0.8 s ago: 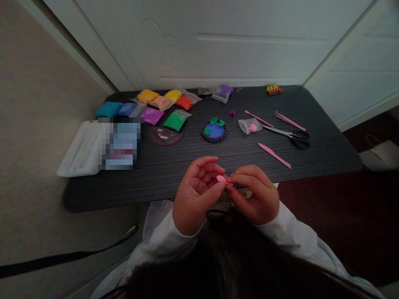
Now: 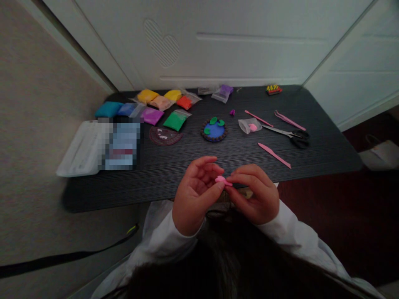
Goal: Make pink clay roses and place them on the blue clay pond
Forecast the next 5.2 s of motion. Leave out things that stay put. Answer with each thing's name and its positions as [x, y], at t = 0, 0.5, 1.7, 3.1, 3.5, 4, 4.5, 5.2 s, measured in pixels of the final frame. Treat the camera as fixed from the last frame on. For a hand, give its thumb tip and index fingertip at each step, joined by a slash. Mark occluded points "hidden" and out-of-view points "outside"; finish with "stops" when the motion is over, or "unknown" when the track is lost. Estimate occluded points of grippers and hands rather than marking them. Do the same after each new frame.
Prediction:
pink clay rose: [222, 180] [221, 180] [223, 180] [228, 185] [228, 179] [209, 164] [205, 161] [203, 163]
left hand: [224, 183]/[215, 161] [225, 184]/[216, 161] [226, 186]/[215, 160] [228, 198]/[222, 160] [231, 191]/[215, 156] [210, 171]/[205, 148] [202, 167]/[207, 149] [190, 156]/[192, 149]
right hand: [230, 190]/[228, 181] [230, 190]/[226, 183] [230, 188]/[228, 182] [236, 186]/[232, 185] [236, 180]/[233, 177] [239, 170]/[234, 169] [246, 156]/[243, 154] [248, 147]/[245, 144]

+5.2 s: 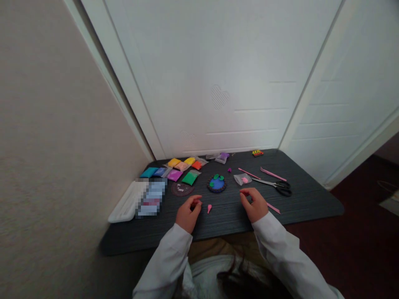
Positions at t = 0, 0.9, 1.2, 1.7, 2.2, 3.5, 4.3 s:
clear bag of pink clay: [243, 179] [224, 191] [215, 206] [211, 213] [210, 210] [202, 200] [183, 199]
left hand: [201, 203]/[202, 197] [205, 205]/[202, 193] [211, 211]/[211, 207] [210, 212]/[206, 200] [210, 216]/[207, 200] [201, 202]/[194, 191] [184, 201]/[177, 191]
right hand: [241, 195]/[239, 192] [231, 192]/[230, 191] [219, 209]/[222, 207] [214, 218]/[208, 215] [214, 217]/[210, 211] [231, 198]/[231, 198] [233, 196]/[231, 196]

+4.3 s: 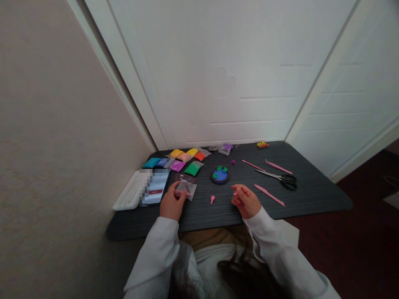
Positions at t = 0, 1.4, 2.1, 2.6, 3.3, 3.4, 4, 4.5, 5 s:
right hand: [237, 189]/[234, 188] [234, 194]/[235, 191] [236, 189]/[234, 189] [238, 188]/[236, 191] [232, 194]/[232, 193] [233, 197]/[232, 195] [239, 214]/[235, 196] [239, 211]/[236, 194] [240, 193]/[241, 188]

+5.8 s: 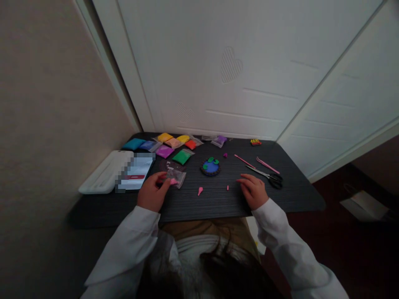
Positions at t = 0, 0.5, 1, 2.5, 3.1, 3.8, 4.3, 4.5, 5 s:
pink plastic clay knife: [256, 189] [255, 186] [237, 186] [237, 189] [259, 184] [263, 185] stops
small pink clay bit: [228, 188] [228, 188] [228, 188] [228, 188] [228, 188] [228, 186] [235, 184] [234, 183] [225, 188]
right hand: [243, 185]/[238, 181] [255, 186]/[253, 186] [238, 187]/[235, 186] [237, 190]/[237, 192] [260, 184]/[257, 182] [231, 188]/[227, 186] [237, 184]/[236, 183] [235, 184]/[233, 182] [226, 188]/[228, 188]

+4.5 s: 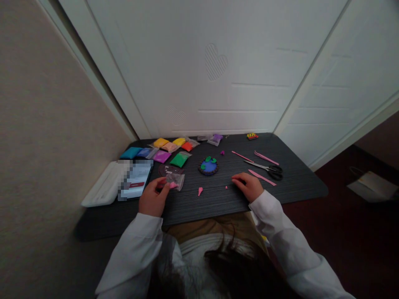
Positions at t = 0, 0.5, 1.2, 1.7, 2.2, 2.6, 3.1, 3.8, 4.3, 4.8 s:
small pink clay bit: [233, 179] [224, 185] [230, 180] [229, 179] [235, 175] [237, 173] [230, 179] [216, 190] stops
small pink clay bit: [226, 188] [226, 188] [226, 188] [226, 188] [226, 188] [226, 188] [226, 188] [228, 187] [230, 186] [237, 179]
right hand: [234, 181]/[232, 178] [225, 185]/[228, 185] [231, 180]/[232, 182] [230, 180]/[235, 181] [235, 176]/[238, 180] [236, 175]/[236, 179] [232, 181]/[230, 180] [222, 190]/[219, 182] [231, 186]/[230, 186] [237, 180]/[238, 185]

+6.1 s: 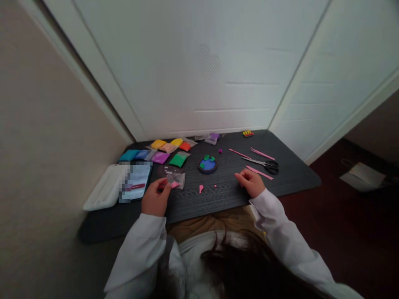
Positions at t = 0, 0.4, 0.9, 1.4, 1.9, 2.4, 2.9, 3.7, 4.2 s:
right hand: [236, 173]/[240, 180] [236, 176]/[241, 184] [236, 176]/[237, 181] [234, 177]/[237, 178] [234, 178]/[238, 178] [236, 173]/[238, 179] [235, 175]/[239, 181] [227, 187]/[227, 184] [229, 189]/[227, 187]

